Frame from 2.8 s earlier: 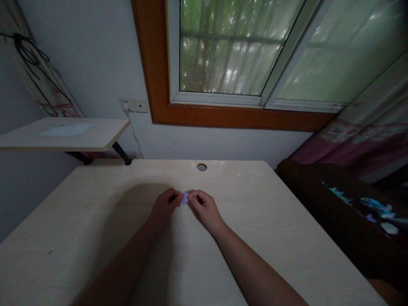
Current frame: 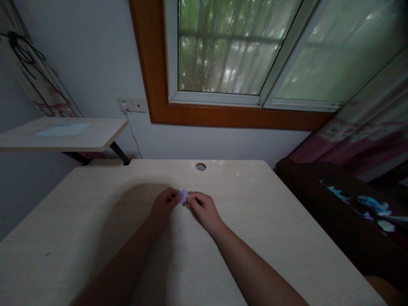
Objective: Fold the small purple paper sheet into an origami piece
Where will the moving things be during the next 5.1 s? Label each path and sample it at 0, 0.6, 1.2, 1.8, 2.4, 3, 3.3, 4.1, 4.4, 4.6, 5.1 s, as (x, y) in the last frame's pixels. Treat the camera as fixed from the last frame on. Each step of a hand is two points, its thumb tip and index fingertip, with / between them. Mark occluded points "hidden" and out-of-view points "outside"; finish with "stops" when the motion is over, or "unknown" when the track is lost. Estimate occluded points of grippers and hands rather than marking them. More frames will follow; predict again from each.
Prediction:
right hand: (188, 198)/(185, 203) (186, 202)/(184, 208) (186, 203)/(184, 208) (189, 198)/(186, 203) (188, 198)/(186, 204) (190, 197)/(187, 202) (188, 198)/(187, 201) (195, 192)/(193, 193) (191, 194)/(190, 198) (190, 196)/(189, 200) (190, 197)/(189, 196)

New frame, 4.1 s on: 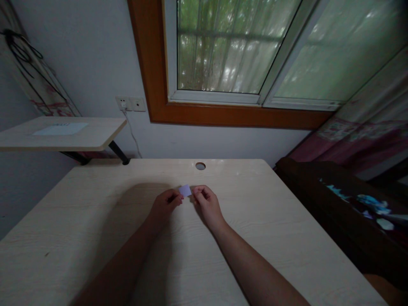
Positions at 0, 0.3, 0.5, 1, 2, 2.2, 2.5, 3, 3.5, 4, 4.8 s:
right hand: (195, 192)/(193, 193) (190, 194)/(189, 198) (190, 195)/(189, 200) (189, 196)/(189, 195) (189, 198)/(188, 197) (189, 198)/(187, 196) (190, 196)/(187, 197) (190, 196)/(189, 197) (190, 196)/(190, 196) (190, 195)/(190, 196) (188, 198)/(190, 196)

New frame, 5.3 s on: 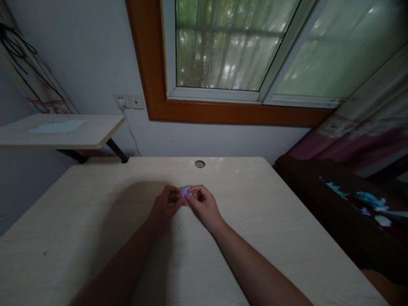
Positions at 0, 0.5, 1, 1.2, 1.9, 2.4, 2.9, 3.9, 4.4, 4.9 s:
left hand: (184, 199)/(178, 194) (184, 199)/(178, 194) (184, 200)/(178, 195) (184, 200)/(178, 194) (184, 200)/(178, 189) (182, 198)/(177, 185) stops

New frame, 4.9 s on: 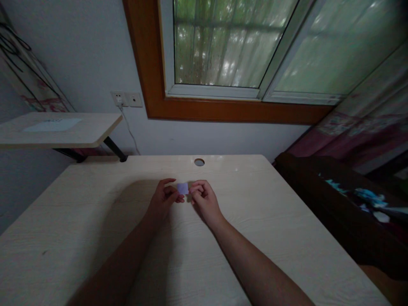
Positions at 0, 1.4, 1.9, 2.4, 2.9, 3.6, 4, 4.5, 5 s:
left hand: (179, 193)/(174, 181) (183, 196)/(181, 188) (183, 198)/(178, 192) (184, 199)/(180, 192) (183, 197)/(178, 189) (183, 197)/(176, 187) (181, 193)/(174, 182) (180, 192)/(178, 185) (184, 197)/(181, 192)
right hand: (192, 190)/(194, 187) (188, 193)/(191, 188) (184, 198)/(188, 189) (186, 196)/(188, 188) (187, 194)/(191, 185) (187, 195)/(192, 186) (188, 193)/(192, 184) stops

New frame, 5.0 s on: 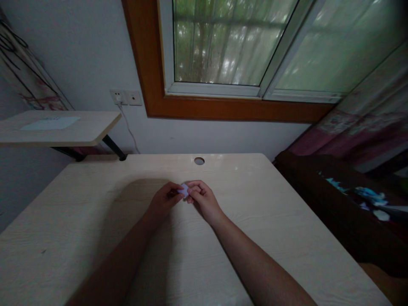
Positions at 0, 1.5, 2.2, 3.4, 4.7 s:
small folded purple paper: (184, 190) (178, 195) (178, 197) (186, 189) (185, 190)
left hand: (183, 196)/(181, 191) (177, 188)/(177, 182) (178, 189)/(179, 184) (182, 194)/(183, 190) (182, 194)/(182, 191)
right hand: (189, 190)/(188, 186) (187, 193)/(183, 187) (183, 197)/(182, 194) (190, 191)/(191, 185) (189, 192)/(189, 186)

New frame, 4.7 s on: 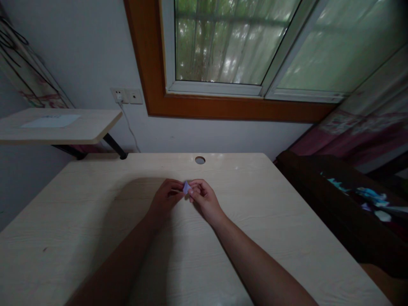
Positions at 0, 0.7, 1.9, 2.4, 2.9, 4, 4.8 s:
left hand: (183, 193)/(183, 190) (178, 188)/(180, 191) (178, 189)/(178, 182) (179, 189)/(177, 181) (180, 190)/(177, 181) (182, 196)/(180, 186) (183, 196)/(181, 184)
right hand: (190, 191)/(190, 185) (190, 189)/(190, 183) (186, 195)/(182, 194) (183, 197)/(182, 195) (183, 196)/(181, 194) (189, 189)/(187, 189) (188, 190)/(188, 188)

